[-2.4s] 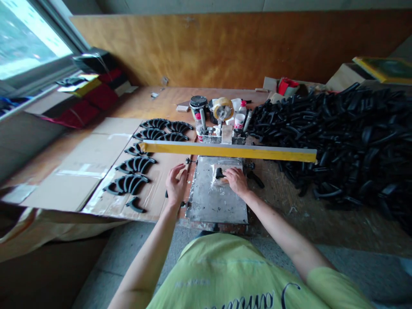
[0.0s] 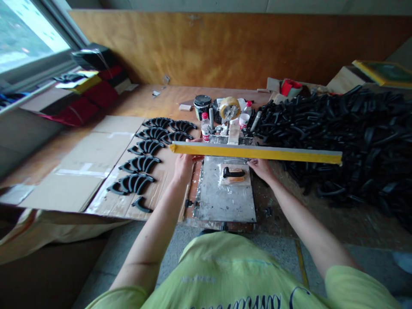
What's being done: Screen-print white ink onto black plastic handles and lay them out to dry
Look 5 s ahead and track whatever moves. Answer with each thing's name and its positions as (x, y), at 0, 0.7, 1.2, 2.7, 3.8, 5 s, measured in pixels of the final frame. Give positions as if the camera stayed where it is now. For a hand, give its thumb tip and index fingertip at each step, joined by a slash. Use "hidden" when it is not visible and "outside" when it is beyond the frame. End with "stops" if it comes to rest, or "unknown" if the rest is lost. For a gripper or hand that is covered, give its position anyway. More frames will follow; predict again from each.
black plastic handle: (233, 173) (223, 179) (215, 174) (218, 183) (216, 182) (208, 178)
left hand: (191, 143)/(200, 143) (227, 183)/(229, 184) (217, 175)/(219, 175) (218, 176)/(223, 175) (218, 173)/(222, 171) (228, 186)/(229, 170)
right hand: (250, 162)/(250, 158) (232, 185)/(229, 182) (243, 172)/(241, 166) (239, 172)/(238, 168) stops

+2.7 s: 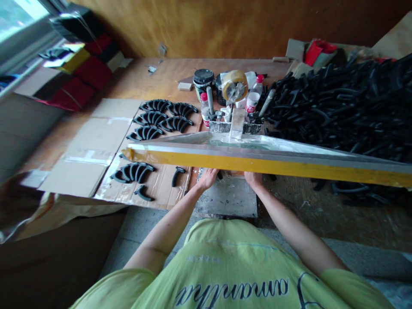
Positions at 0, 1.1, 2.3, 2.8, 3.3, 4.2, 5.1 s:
black plastic handle: (219, 174) (217, 174) (209, 169) hidden hidden hidden (240, 170)
black plastic handle: (272, 177) (272, 177) (272, 177) (272, 177) (272, 177) hidden (290, 170)
left hand: (218, 169)/(224, 167) (219, 166)/(223, 162) (229, 178)/(231, 162) (229, 177)/(231, 164) (233, 178)/(235, 161) (234, 171)/(234, 157) (237, 177)/(235, 176)
right hand: (243, 163)/(242, 159) (243, 163)/(242, 158) (241, 165)/(241, 161) (239, 165)/(240, 160) (239, 162)/(239, 158) (239, 155)/(238, 153) (288, 169)/(294, 171)

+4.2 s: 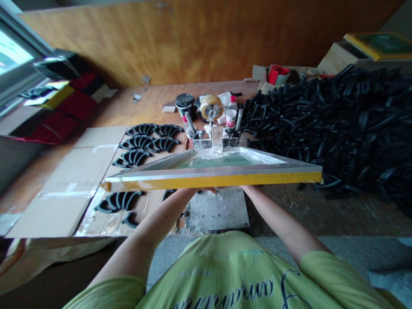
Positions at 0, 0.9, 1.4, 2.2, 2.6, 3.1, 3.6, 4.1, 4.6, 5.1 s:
screen-printing frame with yellow taped edge: (218, 167) (218, 167) (218, 167) (214, 194) (218, 197) (218, 196) (216, 203) (220, 166) (223, 163) (224, 166)
black plastic handle: hidden (273, 175) (262, 178) stops
small wooden squeegee: (217, 140) (217, 140) (217, 140) (217, 140) (216, 158) (215, 179) (211, 154) (212, 140) stops
left hand: (221, 182)/(220, 169) (224, 188)/(223, 187) (222, 201)/(222, 196) (156, 178)/(176, 175) (192, 197)/(190, 187) (191, 197)/(192, 189) (184, 195)/(185, 185) (160, 161)/(175, 155) (165, 167)/(174, 158) (214, 194)/(214, 168)
right hand: (224, 166)/(224, 165) (271, 173)/(276, 175) (234, 179)/(230, 175) (254, 155)/(250, 151) (218, 158)/(216, 155) (220, 179)/(219, 181) (214, 157)/(210, 144) (233, 173)/(232, 167) (230, 181)/(227, 173) (233, 192)/(227, 169)

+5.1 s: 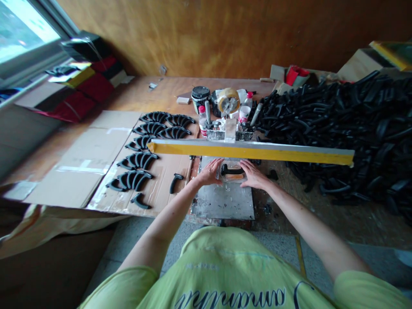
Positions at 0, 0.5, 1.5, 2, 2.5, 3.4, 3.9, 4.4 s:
black plastic handle: (232, 171) (232, 171) (232, 171) (232, 171) (232, 171) (223, 175) (207, 180) (206, 189)
left hand: (221, 186)/(224, 161) (220, 186)/(221, 165) (221, 184)/(222, 164) (221, 185)/(221, 165) (217, 186)/(213, 173) (226, 175)/(223, 178) (210, 181)/(208, 182) (225, 185)/(226, 167)
right hand: (240, 186)/(237, 163) (242, 186)/(238, 167) (241, 185)/(236, 169) (239, 180)/(236, 165) (242, 173)/(238, 170) (228, 189)/(225, 181) (240, 183)/(239, 167) (240, 184)/(238, 168)

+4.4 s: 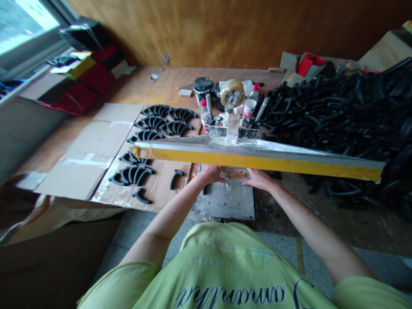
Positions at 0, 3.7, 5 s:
left hand: (226, 183)/(228, 164) (206, 184)/(205, 182) unknown
right hand: (242, 183)/(240, 166) (275, 129)/(277, 126) unknown

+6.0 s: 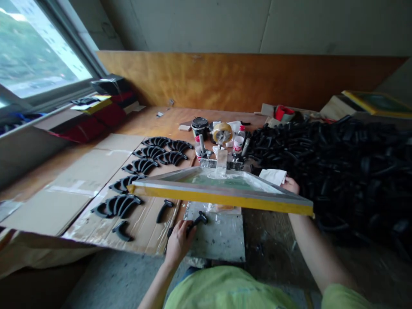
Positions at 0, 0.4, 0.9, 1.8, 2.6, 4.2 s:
black plastic handle: (196, 221) (207, 219) (194, 222) (195, 222) (199, 223) (185, 231)
white wiping cloth: (273, 177) (229, 218) (210, 210) (207, 227) (239, 233) hidden
left hand: (193, 227)/(192, 223) (214, 223)/(211, 208) (196, 227)/(193, 218) (196, 226)/(195, 223) (199, 227)/(197, 228) (195, 225)/(196, 223)
right hand: (283, 175)/(276, 175) (240, 211)/(239, 207) (211, 212)/(208, 208) (213, 233)/(201, 226) (238, 226)/(242, 227) (261, 187)/(260, 184)

